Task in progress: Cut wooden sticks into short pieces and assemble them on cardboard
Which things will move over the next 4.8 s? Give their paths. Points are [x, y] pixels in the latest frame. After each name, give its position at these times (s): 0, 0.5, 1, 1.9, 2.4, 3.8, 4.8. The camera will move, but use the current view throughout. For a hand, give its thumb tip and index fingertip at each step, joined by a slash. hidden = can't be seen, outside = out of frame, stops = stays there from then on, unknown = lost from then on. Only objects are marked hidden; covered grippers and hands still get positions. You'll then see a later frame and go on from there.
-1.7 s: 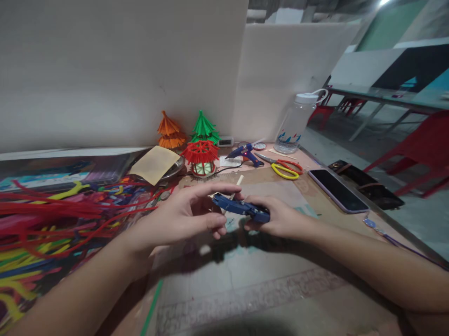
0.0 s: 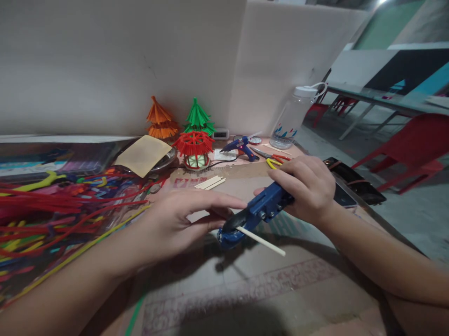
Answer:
blue pipe cutter: [257, 210] [261, 214] [262, 216] [254, 218] [253, 215] [277, 140] [244, 189]
pale wooden stick: [260, 240] [264, 251] [265, 258] [261, 241] [258, 228] [234, 209] [222, 176]
left hand: [225, 221]/[247, 208] [222, 228]/[253, 217] [225, 231]/[256, 222] [224, 228]/[252, 204] [228, 225]/[253, 203] [213, 209]/[216, 214] [199, 181]/[216, 178]
right hand: [269, 186]/[264, 177] [266, 188]/[265, 179] [265, 189]/[267, 181] [264, 193]/[259, 187] [264, 194]/[260, 191] [270, 140]/[254, 153] [256, 187]/[245, 164]

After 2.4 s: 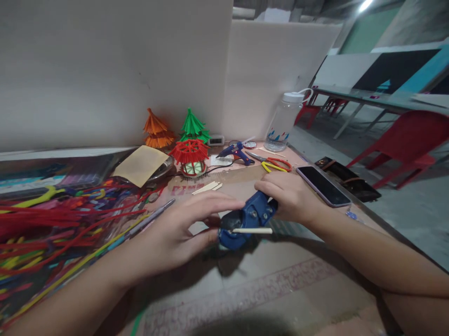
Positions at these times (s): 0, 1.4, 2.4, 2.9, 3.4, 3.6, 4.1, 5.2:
blue pipe cutter: [249, 218] [265, 146] [239, 193] [249, 195] [255, 200] [256, 200] [254, 200] [260, 206]
pale wooden stick: [251, 231] [231, 213] [215, 182] [252, 206] [264, 218] [262, 224] [258, 221] [259, 235]
left hand: [223, 229]/[245, 206] [210, 215]/[213, 219] [194, 188]/[209, 185] [216, 198]/[232, 201] [221, 210]/[236, 213] [220, 209]/[231, 215] [211, 206]/[230, 217] [216, 214]/[237, 221]
right hand: [258, 197]/[254, 194] [257, 146]/[245, 158] [250, 191]/[238, 169] [264, 188]/[253, 166] [270, 183]/[260, 169] [268, 184]/[259, 169] [267, 182]/[258, 169] [265, 184]/[262, 177]

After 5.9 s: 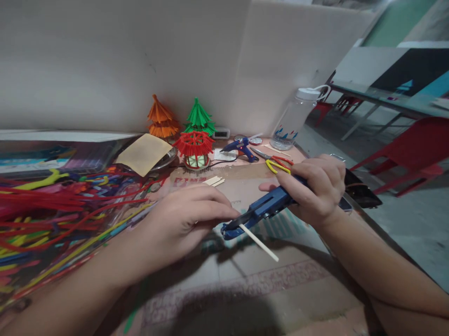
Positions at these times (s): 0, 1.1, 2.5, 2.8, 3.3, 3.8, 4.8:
blue pipe cutter: [261, 208] [262, 210] [228, 196] [228, 198] [229, 199] [230, 198] [226, 243]
pale wooden stick: [258, 242] [258, 247] [223, 176] [227, 174] [227, 174] hidden hidden
left hand: [220, 213]/[241, 222] [218, 216]/[240, 226] [212, 195]/[224, 167] [215, 202]/[227, 180] [217, 205]/[228, 182] [215, 199]/[225, 177] [283, 165]/[285, 158]
right hand: [266, 183]/[272, 179] [268, 184]/[271, 182] [226, 222]/[230, 212] [226, 222]/[229, 213] [227, 221]/[232, 215] [230, 216]/[235, 213] [232, 226]/[223, 217]

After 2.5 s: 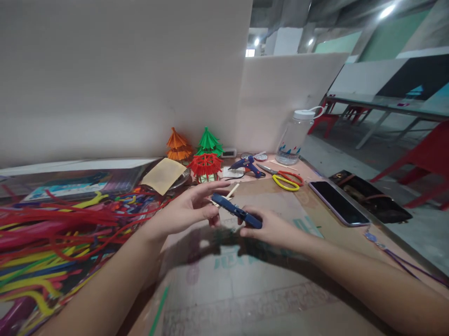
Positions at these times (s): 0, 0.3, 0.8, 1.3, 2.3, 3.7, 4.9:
blue pipe cutter: [237, 211] [238, 212] [240, 213] [241, 213] [268, 258] [241, 227] [251, 198]
pale wooden stick: [231, 192] [234, 191] [234, 190] hidden hidden [215, 198] [207, 191]
left hand: [222, 209]/[231, 184] [225, 214]/[234, 195] [226, 218]/[235, 197] [225, 212]/[233, 193] [289, 179]/[290, 173] [216, 204]/[219, 185] [212, 195]/[211, 196]
right hand: [236, 235]/[240, 226] [236, 236]/[239, 227] [237, 235]/[242, 229] [240, 231]/[244, 228] [243, 242]/[234, 232] [256, 217]/[245, 204] [255, 202]/[260, 190]

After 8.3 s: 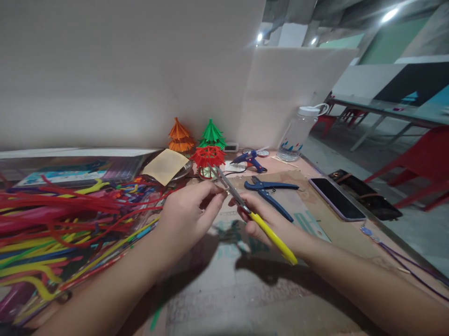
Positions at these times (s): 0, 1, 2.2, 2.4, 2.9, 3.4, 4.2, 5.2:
yellow and red scissors: [250, 213] [255, 212] [255, 214] [255, 214] [259, 206] [307, 181] [284, 169] [306, 189]
left hand: [221, 196]/[224, 200] [223, 196]/[223, 195] [216, 194]/[219, 196] [217, 194]/[220, 195] [221, 190]/[224, 195] [212, 178]/[212, 184] [191, 196]/[197, 197] [228, 202]/[224, 193]
right hand: [244, 233]/[229, 206] [245, 227]/[228, 203] [239, 235]/[225, 200] [238, 232]/[226, 202] [238, 217]/[231, 202] [289, 187]/[288, 181] [288, 167]/[288, 163] [276, 196]/[272, 187]

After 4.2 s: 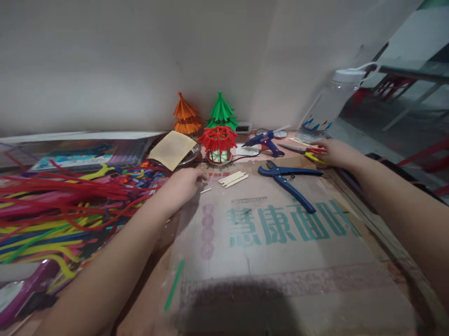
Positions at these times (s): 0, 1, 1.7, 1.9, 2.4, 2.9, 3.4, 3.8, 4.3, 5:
blue pipe cutter: [286, 178] [289, 177] [289, 231] [285, 241] [304, 276] [309, 290] [315, 249] [351, 208] [301, 194] [306, 196]
yellow and red scissors: [309, 152] [349, 178] stops
pale wooden stick: hidden hidden [241, 183] [257, 202] [289, 243] [293, 261] [283, 232] [312, 242] [291, 225] [291, 227]
left hand: [199, 182]/[207, 183] [240, 189]/[235, 179] [237, 204]/[233, 196] [239, 208]/[241, 204] [256, 233]/[263, 239] [255, 241]/[266, 246] [249, 211]/[254, 215] [267, 196]/[277, 210] [259, 197]/[268, 206] [253, 199]/[266, 205]
right hand: [311, 150]/[311, 145] [295, 184]/[290, 173] [277, 217]/[275, 195] [280, 219]/[276, 199] [295, 217]/[291, 205] [302, 218]/[295, 209] [300, 183]/[284, 174] [309, 162]/[307, 156] [298, 166]/[295, 160] [300, 168]/[297, 165]

